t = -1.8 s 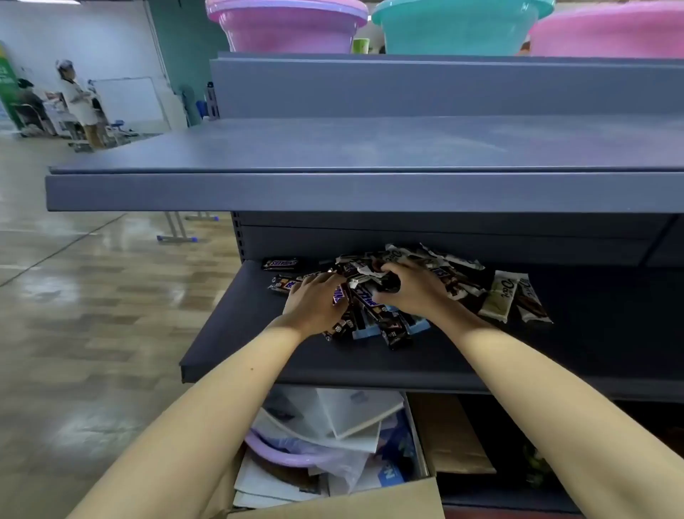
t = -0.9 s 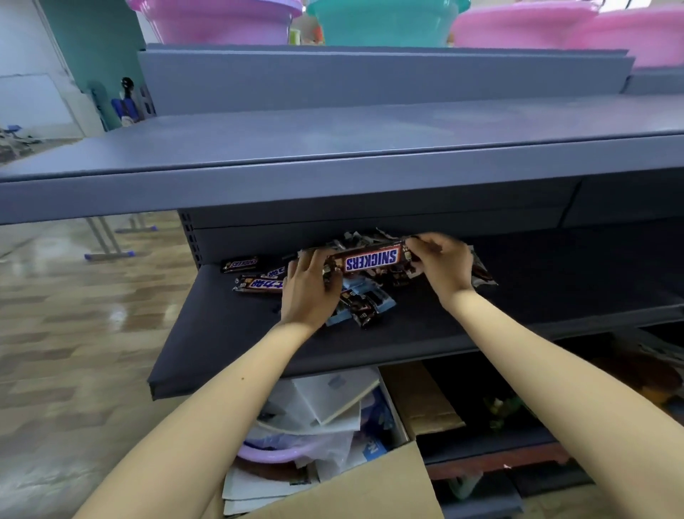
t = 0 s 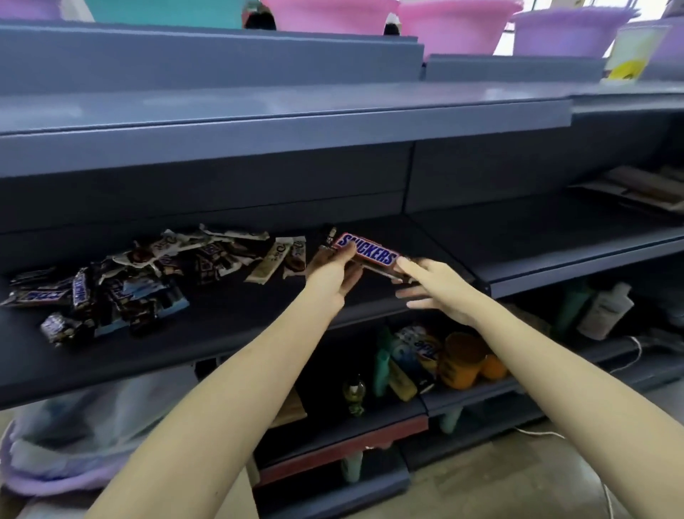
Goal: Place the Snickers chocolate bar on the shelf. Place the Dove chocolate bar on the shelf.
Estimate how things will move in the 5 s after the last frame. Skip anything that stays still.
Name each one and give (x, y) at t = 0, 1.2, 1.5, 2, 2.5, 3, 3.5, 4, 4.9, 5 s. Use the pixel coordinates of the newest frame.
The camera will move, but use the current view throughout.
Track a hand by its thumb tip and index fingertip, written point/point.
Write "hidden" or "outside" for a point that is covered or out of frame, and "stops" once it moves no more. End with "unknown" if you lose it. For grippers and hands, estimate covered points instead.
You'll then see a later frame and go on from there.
Snickers chocolate bar: (367, 251) (368, 229) (363, 221) (354, 213) stops
white and brown Dove bar: (296, 257) (296, 257) (296, 257) (296, 257) (296, 257) (289, 256) (315, 260) (325, 258) (360, 228) (370, 226)
yellow Dove bar: (269, 260) (269, 260) (269, 260) (269, 260) (269, 260) (272, 260) (284, 259) (289, 258) (267, 272) (267, 272)
left hand: (357, 245)/(349, 246) (339, 230)/(335, 227) (344, 223)/(335, 217) (343, 221)/(343, 212) (294, 235)/(292, 223) (263, 266)/(251, 256) (274, 262)/(275, 252) (280, 254)/(282, 246) (343, 230)/(340, 227) (352, 225)/(351, 223)
right hand: (396, 258)/(391, 266) (389, 225)/(389, 227) (381, 214)/(385, 213) (374, 210)/(376, 206) (332, 228)/(324, 224) (277, 270)/(281, 250) (317, 272)/(304, 245) (336, 271)/(340, 265) (378, 225)/(376, 227) (389, 224)/(387, 227)

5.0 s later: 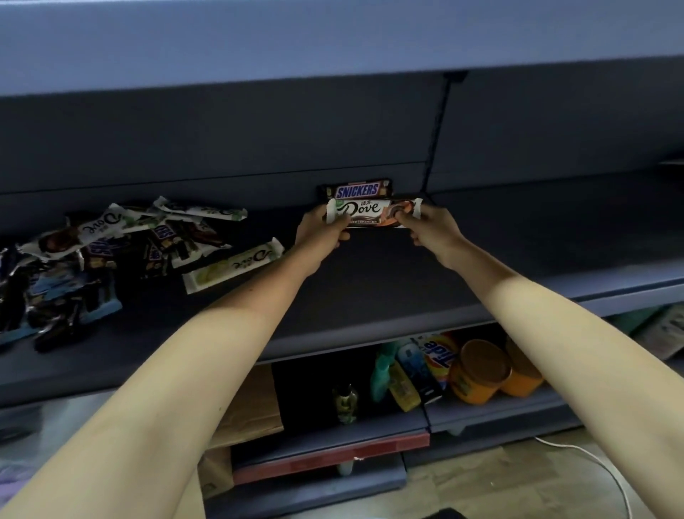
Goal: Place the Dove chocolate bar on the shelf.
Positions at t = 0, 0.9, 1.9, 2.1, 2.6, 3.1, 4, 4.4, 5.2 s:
white and brown Dove bar: (373, 212) (432, 196) (435, 181) stops
yellow Dove bar: (233, 266) (233, 266) (233, 266) (233, 266) (233, 266) (233, 266) (229, 246) (172, 241) (286, 228)
left hand: (346, 211)/(346, 208) (411, 205)/(399, 194) (434, 206)/(414, 188) (432, 202)/(412, 179) (378, 200)/(379, 180) (196, 251)/(198, 230) (214, 257)/(216, 251) (187, 249)/(186, 244) (252, 252)/(233, 197)
right hand: (397, 211)/(394, 215) (464, 188)/(461, 185) (442, 202)/(440, 183) (437, 198)/(443, 182) (395, 195)/(388, 195) (239, 269)/(241, 232) (221, 217)/(226, 178) (211, 255)/(213, 250) (309, 235)/(308, 227)

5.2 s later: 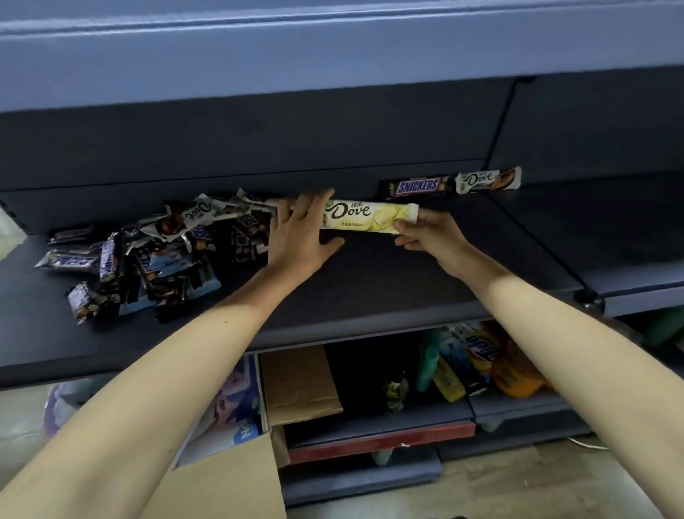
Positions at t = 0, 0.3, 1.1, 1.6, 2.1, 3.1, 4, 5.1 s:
yellow Dove bar: (368, 216) (437, 205) (548, 187) (550, 178) (550, 185) (544, 185) (529, 179) (533, 177)
left hand: (339, 238)/(325, 187) (419, 212)/(411, 192) (554, 189)/(533, 176) (574, 187)/(557, 178) (574, 183)/(554, 167) (550, 183)/(540, 179) (537, 179)/(528, 179) (518, 184)/(512, 177)
right hand: (392, 223)/(389, 215) (474, 201)/(468, 201) (598, 181)/(588, 182) (595, 174)/(586, 170) (607, 177)/(598, 167) (589, 176)/(589, 172) (583, 172)/(572, 171) (550, 182)/(535, 177)

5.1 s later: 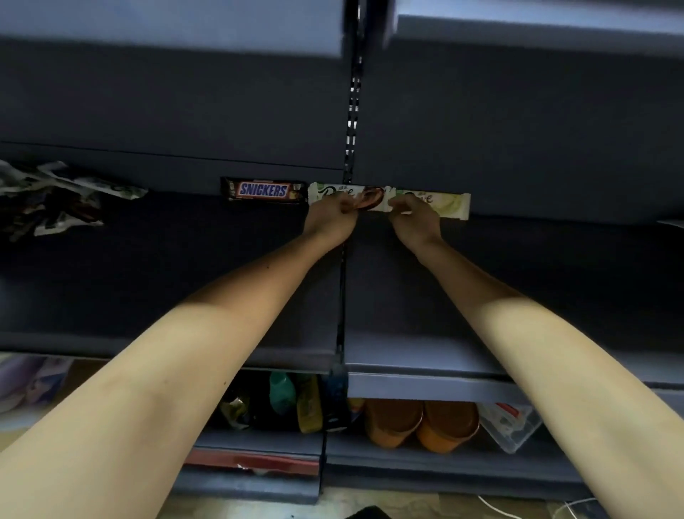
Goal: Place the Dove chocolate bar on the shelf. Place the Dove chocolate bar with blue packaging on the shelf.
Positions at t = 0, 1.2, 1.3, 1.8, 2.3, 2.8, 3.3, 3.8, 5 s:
blue Dove bar: hidden outside outside outside outside outside outside outside (447, 230)
left hand: (349, 207)/(355, 198) outside outside outside outside outside outside outside (420, 225)/(413, 216)
right hand: (398, 211)/(389, 201) outside outside outside outside outside outside outside (482, 230)/(478, 225)

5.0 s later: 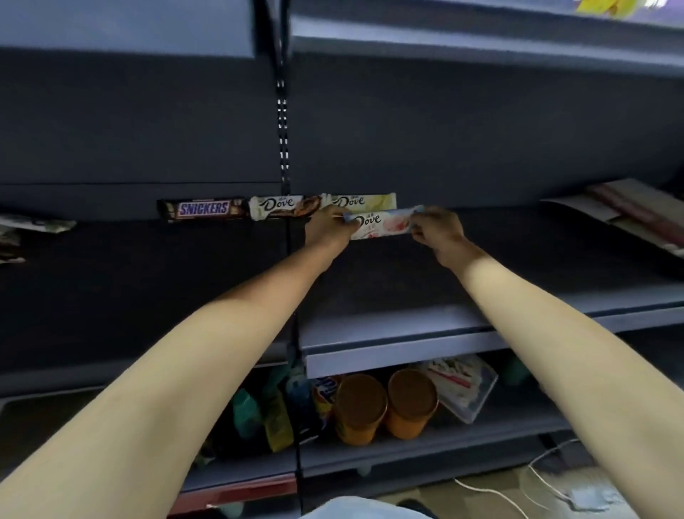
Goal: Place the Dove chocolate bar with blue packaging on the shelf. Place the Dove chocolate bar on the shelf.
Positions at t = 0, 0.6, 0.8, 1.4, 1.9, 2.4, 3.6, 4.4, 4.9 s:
blue Dove bar: (383, 223) (431, 216) (432, 209) (429, 203) stops
left hand: (359, 220)/(352, 214) (409, 221)/(411, 215) (409, 217)/(414, 212) (406, 214)/(410, 198) (363, 218)/(372, 205) (151, 245)/(165, 226) outside outside outside
right hand: (411, 219)/(407, 216) (461, 204)/(452, 211) (459, 198)/(450, 207) (445, 201)/(448, 200) (403, 211)/(396, 204) (184, 233)/(176, 229) outside outside outside

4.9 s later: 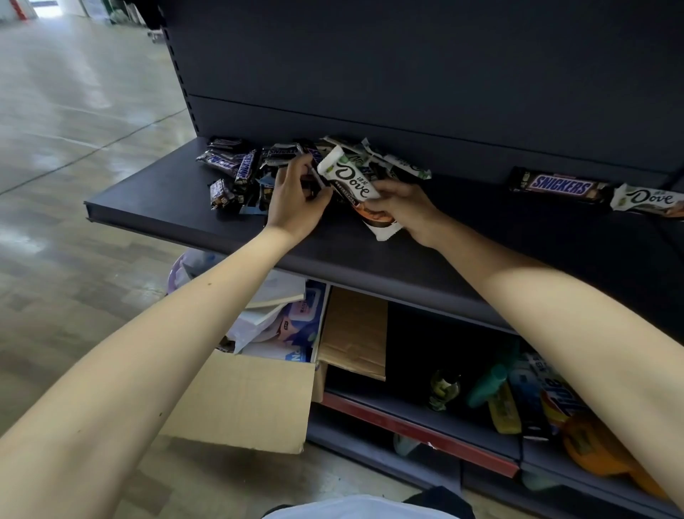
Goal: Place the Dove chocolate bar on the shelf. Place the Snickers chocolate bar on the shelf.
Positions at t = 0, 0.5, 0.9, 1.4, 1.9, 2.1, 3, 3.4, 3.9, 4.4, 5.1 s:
white and brown Dove bar: (358, 192) (355, 200) (392, 204) (488, 208) (613, 227) (635, 226) (622, 206) (619, 205) (638, 206) stops
left hand: (329, 186)/(312, 157) (339, 186)/(333, 185) (374, 194)/(370, 190) (453, 205)/(466, 202) (596, 219)/(619, 219) (629, 217)/(646, 217) (656, 217)/(657, 210) (645, 216)/(630, 195) (526, 193)/(530, 174) (376, 183)/(382, 169) (335, 180)/(344, 169)
right hand: (363, 205)/(358, 186) (373, 192)/(374, 172) (424, 197)/(423, 191) (533, 213)/(529, 201) outside/(683, 233) outside outside outside (554, 203)/(539, 195) (408, 199)/(401, 188) (378, 174)/(374, 177)

